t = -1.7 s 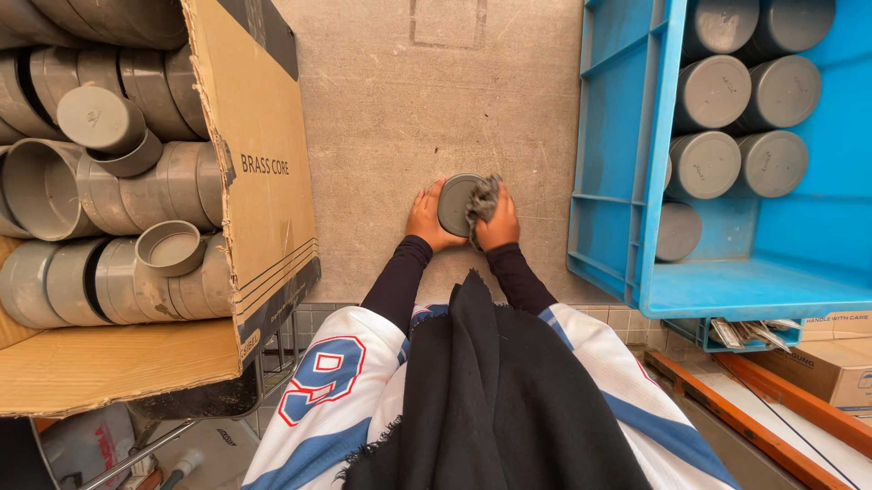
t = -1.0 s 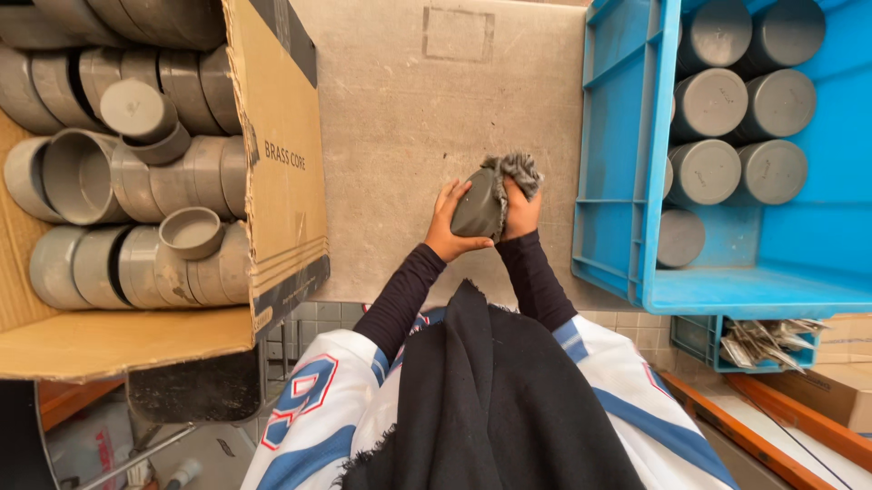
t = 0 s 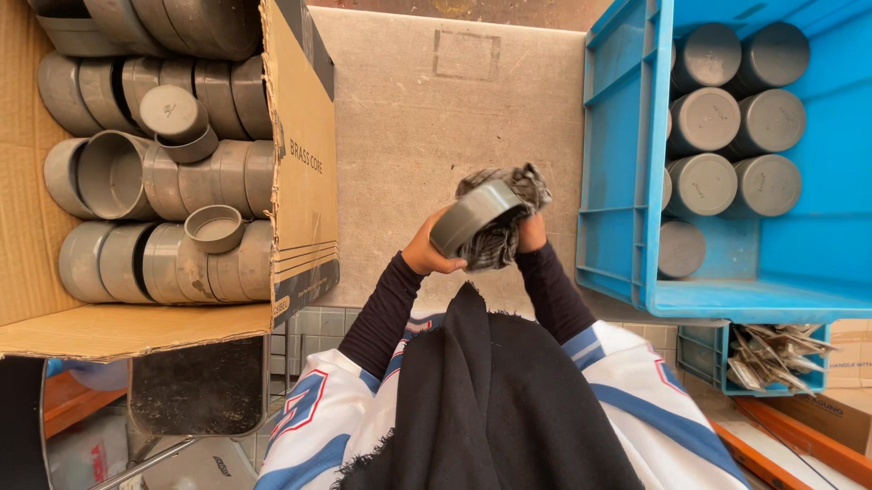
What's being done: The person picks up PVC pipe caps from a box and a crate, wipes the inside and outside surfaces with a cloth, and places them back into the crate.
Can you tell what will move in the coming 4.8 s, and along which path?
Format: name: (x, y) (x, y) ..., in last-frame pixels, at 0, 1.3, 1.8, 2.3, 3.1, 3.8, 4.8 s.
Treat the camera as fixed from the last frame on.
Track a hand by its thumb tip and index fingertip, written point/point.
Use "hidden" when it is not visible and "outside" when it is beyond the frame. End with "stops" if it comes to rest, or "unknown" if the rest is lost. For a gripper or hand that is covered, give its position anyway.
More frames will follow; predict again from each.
gray PVC pipe cap: (474, 218) (461, 223) (458, 227) (472, 225) (458, 241) (414, 226) (459, 235)
gray striped cloth: (501, 218) (469, 228) (492, 212) (510, 196) (491, 235) (518, 242) (491, 205)
left hand: (474, 275)/(479, 214) (487, 267)/(486, 222) (465, 186)/(483, 196) (482, 281)/(474, 194) (462, 295)/(464, 201) (412, 248)/(416, 191) (469, 273)/(469, 199)
right hand: (517, 199)/(512, 187) (470, 220)/(459, 212) (482, 199)/(491, 212) (487, 196)/(488, 183) (479, 225)/(481, 214) (532, 241)/(527, 223) (481, 202)/(491, 191)

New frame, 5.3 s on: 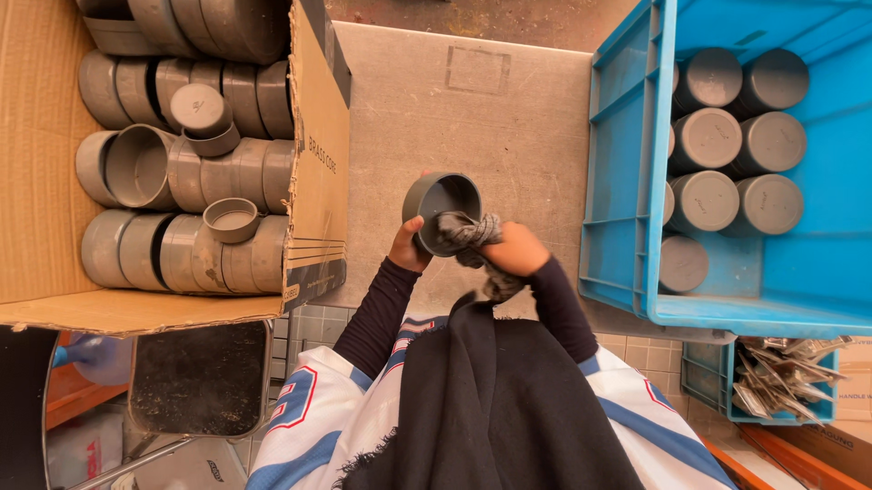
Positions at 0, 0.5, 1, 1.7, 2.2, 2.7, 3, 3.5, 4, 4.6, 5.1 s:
gray PVC pipe cap: (441, 214) (445, 217) (452, 214) (467, 217) (444, 214) (471, 217) (454, 210) (470, 232) (463, 218) (440, 219) (451, 235)
gray striped cloth: (477, 242) (448, 217) (452, 232) (449, 253) (443, 226) (514, 216) (504, 195) (475, 179) (488, 185) (477, 241) (491, 219)
left hand: (419, 210)/(438, 179) (413, 203)/(457, 190) (417, 198)/(459, 188) (434, 187)/(470, 194) (422, 188)/(450, 187) (436, 190)/(462, 197) (418, 195)/(434, 200) (440, 207)/(453, 207) (434, 196)/(450, 199) (421, 212)/(433, 208) (424, 212)/(433, 218)
right hand: (471, 250)/(483, 252) (452, 258)/(457, 230) (457, 261)/(440, 265) (452, 259)/(453, 258) (458, 272)/(464, 250) (478, 220)/(482, 222) (498, 200)/(503, 199) (470, 197)/(473, 181) (490, 204)/(491, 177) (464, 245)/(472, 235) (468, 264)/(488, 207)

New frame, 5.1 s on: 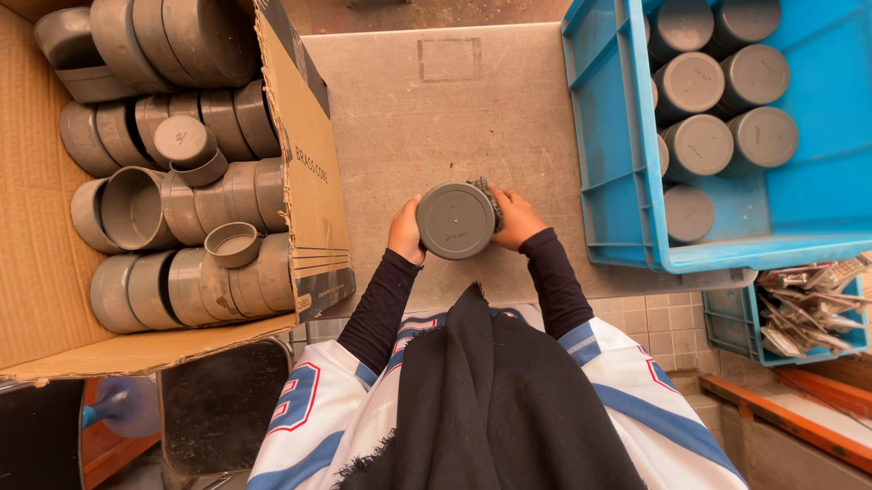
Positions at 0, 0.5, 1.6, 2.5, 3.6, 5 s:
gray PVC pipe cap: (455, 220) (542, 191) (770, 197) (743, 213) (760, 205) hidden
gray striped cloth: (490, 201) (470, 215) stops
left hand: (424, 202)/(434, 207) (560, 262)/(523, 147) (804, 232)/(801, 154) (770, 233)/(777, 168) (759, 201)/(782, 164) (209, 168)/(104, 134)
right hand: (477, 247)/(486, 187) (547, 252)/(586, 154) (795, 246)/(822, 164) (798, 216)/(775, 190) (800, 206)/(788, 196) (194, 134)/(179, 56)

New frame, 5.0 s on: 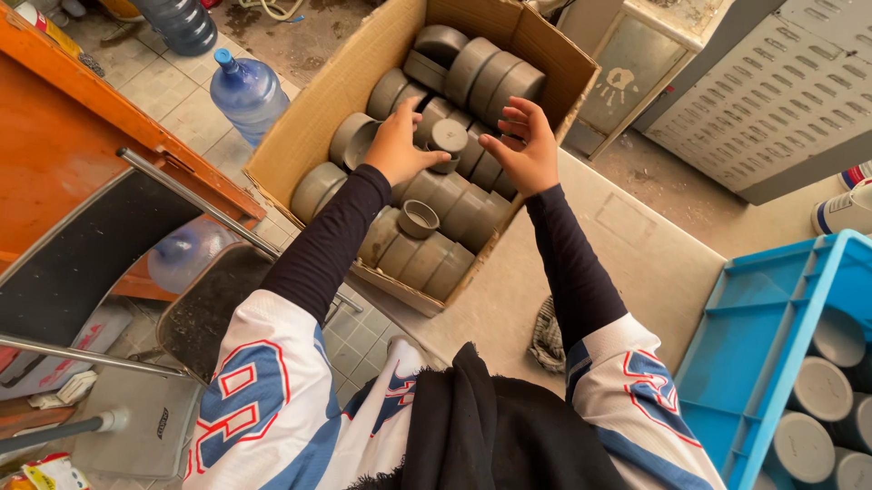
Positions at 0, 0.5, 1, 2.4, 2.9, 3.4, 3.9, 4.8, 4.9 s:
gray striped cloth: (548, 338) (548, 338) (548, 338) (548, 338) (548, 338) (594, 341) (572, 338) (572, 342) (570, 332)
gray PVC pipe cap: (469, 71) (476, 55) (459, 55) (614, 197) (603, 314) (570, 330) (581, 328) (583, 324) (584, 317)
left hand: (459, 163)/(422, 101) (486, 82)/(461, 49) (466, 64)/(444, 44) (584, 256)/(581, 143) (578, 352)/(581, 276) (553, 369)/(556, 299) (554, 358)/(580, 302) (559, 354)/(568, 306) (571, 356)/(564, 305)
right hand: (475, 140)/(511, 98) (482, 86)/(509, 37) (456, 109)/(470, 26) (581, 245)/(667, 159) (572, 353)/(627, 279) (573, 356)/(585, 338) (576, 327)/(583, 308) (552, 333)/(549, 306) (564, 324)/(559, 306)

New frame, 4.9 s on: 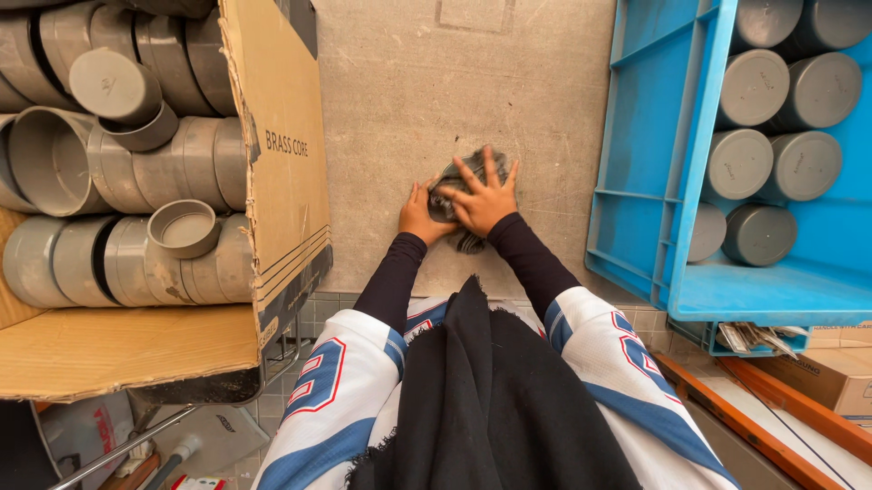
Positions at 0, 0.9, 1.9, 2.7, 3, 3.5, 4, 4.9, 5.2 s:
gray striped cloth: (466, 197) (464, 205) (495, 207) (489, 183) (501, 185) (515, 195) (501, 198) (491, 206) (484, 191)
gray PVC pipe cap: (463, 188) (477, 185) (474, 182) (474, 175) (481, 166) (486, 188) (488, 183) (480, 197) (473, 220)
left hand: (474, 231)/(443, 175) (469, 214)/(455, 172) (476, 221)/(456, 154) (487, 214)/(458, 137) (493, 210)/(461, 143) (504, 228)/(467, 170) (482, 187)/(486, 166) (476, 203)/(480, 205) (489, 197)/(488, 202)
right hand: (448, 206)/(433, 188) (450, 213)/(439, 187) (473, 205)/(477, 174) (465, 129)/(468, 121) (524, 161)/(520, 141) (516, 158)/(509, 155) (541, 150)/(521, 152) (510, 173)/(515, 164) (483, 200)/(475, 202)

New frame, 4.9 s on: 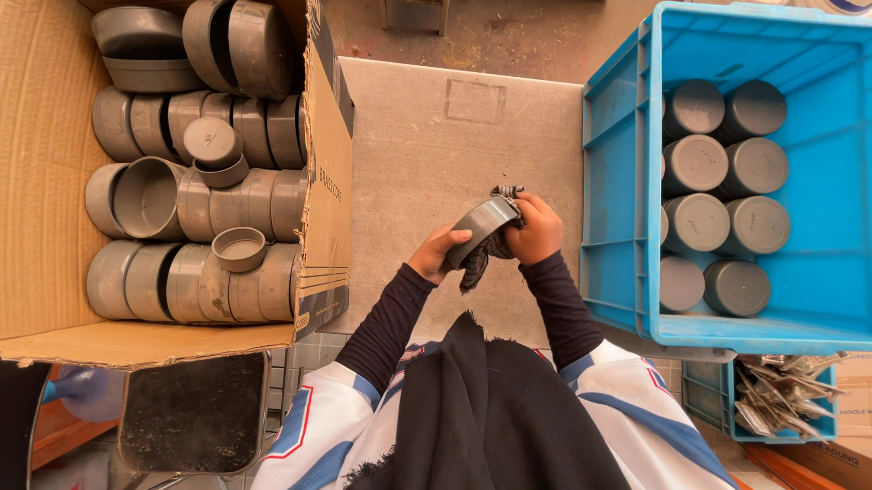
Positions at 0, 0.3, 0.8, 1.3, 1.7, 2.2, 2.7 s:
gray striped cloth: (490, 242) (483, 224) (487, 248) (490, 247) (490, 220) (471, 249) (500, 201)
gray PVC pipe cap: (481, 230) (476, 257) (480, 232) (483, 235) (476, 241) (467, 222) (459, 232)
left hand: (478, 234)/(481, 238) (489, 234)/(488, 245) (486, 249)/(488, 212) (475, 269)/(481, 204) (490, 237)/(494, 235) (458, 210)/(479, 201) (430, 207)/(468, 227)
right hand: (505, 215)/(508, 208) (483, 230)/(477, 233) (512, 217)/(507, 205) (514, 212)/(510, 200) (496, 218)/(482, 209) (494, 203)/(487, 192) (510, 203)/(522, 188)

